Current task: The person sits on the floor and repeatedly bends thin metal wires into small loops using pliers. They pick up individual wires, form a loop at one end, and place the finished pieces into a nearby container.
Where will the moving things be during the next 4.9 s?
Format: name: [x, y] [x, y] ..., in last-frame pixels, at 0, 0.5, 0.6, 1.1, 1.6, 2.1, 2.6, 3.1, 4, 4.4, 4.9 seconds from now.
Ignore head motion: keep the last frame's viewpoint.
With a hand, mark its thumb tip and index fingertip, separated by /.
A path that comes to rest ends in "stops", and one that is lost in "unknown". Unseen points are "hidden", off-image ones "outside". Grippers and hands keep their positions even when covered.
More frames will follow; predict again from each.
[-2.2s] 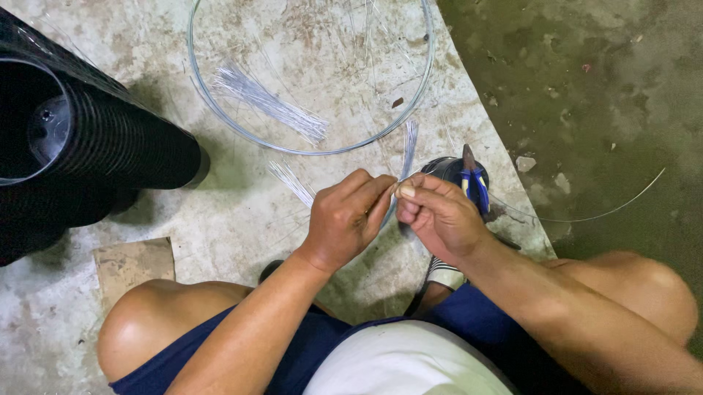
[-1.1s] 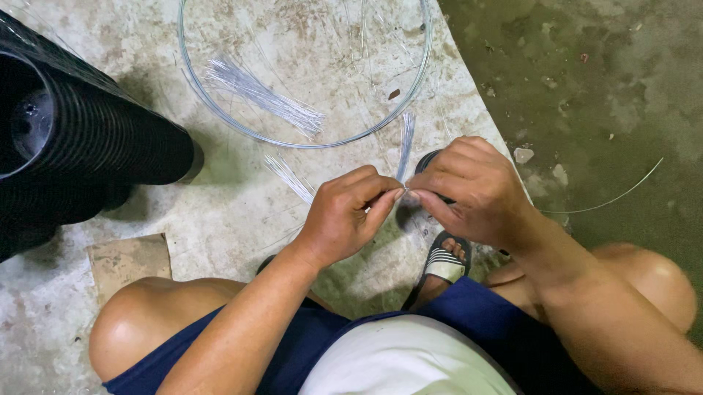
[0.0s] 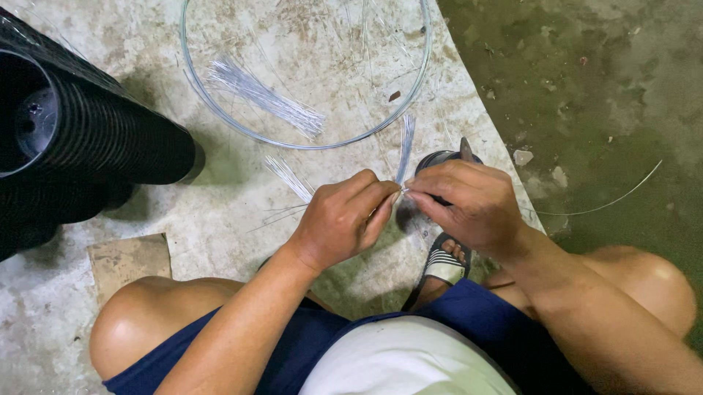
blue and cream handled pliers: [467, 153] [467, 153] [467, 153] [467, 153] [467, 153] [467, 153] [468, 163] [448, 139] [388, 183] [394, 189] [385, 189]
twisted bunch of thin wires: [403, 190] [411, 202] [412, 204] [411, 192] [419, 179] [374, 170] [377, 154] [372, 149] [367, 153] [371, 161] [373, 163]
left hand: [390, 203]/[396, 189] [395, 219]/[404, 201] [396, 223]/[406, 205] [395, 199]/[399, 189] [380, 179]/[387, 164] [379, 170]/[386, 172] [382, 168]/[391, 163] [373, 166]/[378, 158] [362, 165]/[368, 160] [360, 167]/[371, 183] [365, 170]/[374, 178]
right hand: [409, 197]/[414, 185] [416, 212]/[417, 205] [416, 215]/[418, 213] [436, 194]/[439, 194] [439, 192]/[445, 196] [394, 206]/[399, 186] [455, 184]/[486, 162] [449, 153]/[467, 136] [407, 196]/[409, 181] [412, 202]/[411, 189] [403, 202]/[409, 195]

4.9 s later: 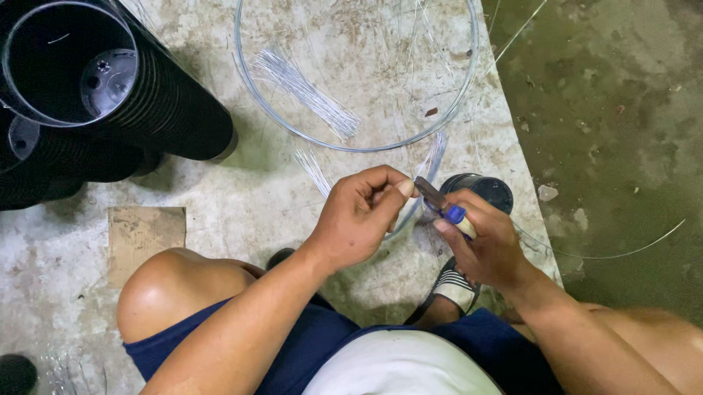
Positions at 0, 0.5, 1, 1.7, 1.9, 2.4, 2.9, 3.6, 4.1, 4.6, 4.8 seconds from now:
blue and cream handled pliers: [453, 213] [450, 212] [456, 217] [448, 215] [449, 214] [450, 213] [449, 213] [449, 216] [445, 217] [441, 217] [438, 217]
left hand: [410, 187]/[416, 196] [404, 188]/[402, 174] [404, 196]/[407, 180] [402, 191]/[401, 181] [401, 190]/[402, 174] [402, 191]/[402, 178] [406, 187]/[406, 180] [407, 186]/[403, 183] [402, 183]/[413, 191] stops
right hand: [436, 224]/[443, 218] [439, 224]/[449, 202] [447, 227]/[455, 213] [434, 234]/[431, 221] [433, 232]/[435, 218] [433, 230]/[438, 219] [432, 231]/[430, 217] [432, 229]/[435, 215] [430, 227]/[437, 214] [428, 230]/[428, 218] [427, 227]/[432, 212]

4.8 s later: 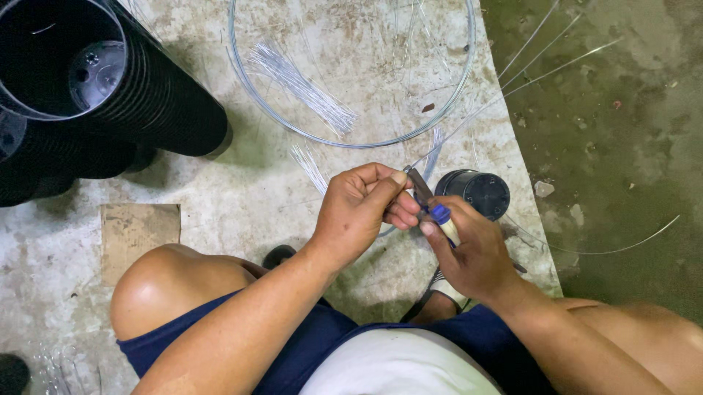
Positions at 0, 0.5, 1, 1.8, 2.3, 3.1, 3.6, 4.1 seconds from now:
left hand: [398, 176]/[409, 188] [401, 174]/[412, 186] [393, 188]/[396, 165] [393, 193]/[399, 165] [401, 185]/[399, 169] [405, 179]/[403, 172] [405, 178]/[404, 172] [405, 176]/[414, 182]

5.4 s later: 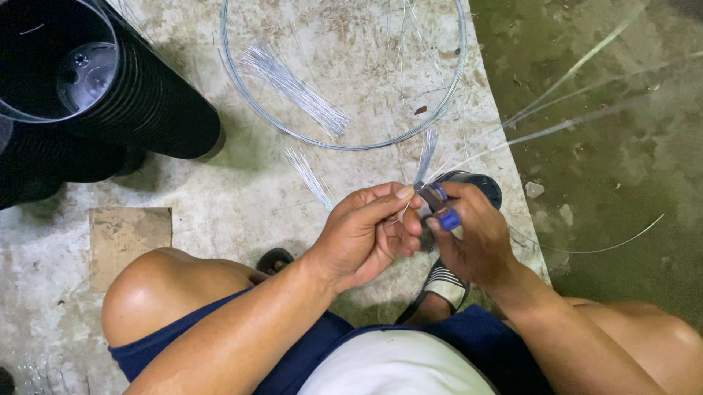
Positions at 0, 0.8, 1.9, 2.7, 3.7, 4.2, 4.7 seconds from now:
blue and cream handled pliers: [445, 216] [447, 213] [447, 211] [441, 228] [465, 201] [483, 184] [480, 177]
twisted bunch of thin wires: [418, 188] [414, 180] [403, 181] [412, 173] [398, 163] [405, 188] [408, 187]
left hand: [398, 195]/[413, 204] [402, 186]/[413, 193] [403, 191]/[409, 192] [398, 192]/[408, 173] [380, 175]/[391, 171] [395, 194]/[403, 194] [404, 196]/[410, 194]
right hand: [431, 216]/[441, 208] [437, 227]/[433, 224] [440, 226]/[445, 203] [461, 244]/[447, 263] [456, 214]/[442, 215] [478, 193]/[503, 177] [456, 194]/[475, 174]

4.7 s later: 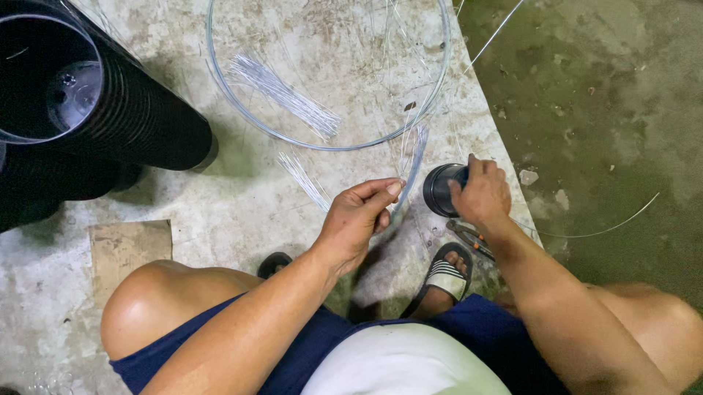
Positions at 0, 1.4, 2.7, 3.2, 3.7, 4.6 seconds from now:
blue and cream handled pliers: [472, 165] [478, 190] stops
twisted bunch of thin wires: [401, 179] [362, 168] [342, 156] [336, 155] [297, 132] [280, 93]
left hand: [397, 188]/[404, 185] [356, 151]/[372, 153] [322, 122]/[333, 122] [304, 115]/[317, 115] [281, 104]/[299, 116] [268, 82]/[273, 70]
right hand: [451, 183]/[468, 162] [399, 217]/[405, 219] [399, 238]/[396, 227] [396, 230]/[386, 228] [404, 237]/[394, 237] [425, 82]/[426, 90]

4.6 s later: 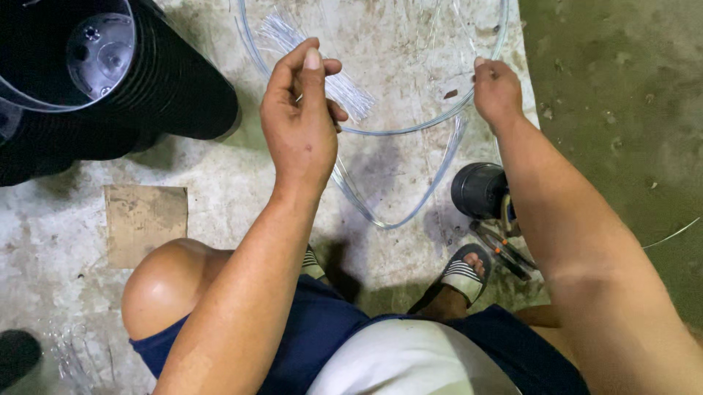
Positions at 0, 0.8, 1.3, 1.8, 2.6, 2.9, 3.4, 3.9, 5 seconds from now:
twisted bunch of thin wires: [324, 71] [374, 95] [401, 174] [325, 145] [315, 129] [337, 117] [368, 117] [467, 189] [462, 191]
single thin metal wire: hidden [398, 223] [440, 187] [396, 187] [399, 170] [392, 173] [385, 208] [471, 188] [466, 189]
left hand: [313, 58]/[319, 41] [371, 84]/[375, 78] [410, 163]/[382, 198] [314, 125]/[321, 125] [299, 116]/[311, 98] [325, 106]/[332, 84] [362, 115]/[374, 96] [462, 201]/[471, 189] [452, 203]/[459, 195]
right hand: [478, 66]/[475, 75] [398, 228]/[402, 231] [441, 195]/[445, 190] [472, 212]/[482, 206] [472, 205]/[467, 187] [452, 225]/[444, 209] [407, 256]/[399, 250] [473, 191]/[481, 171] [469, 190]/[475, 177]

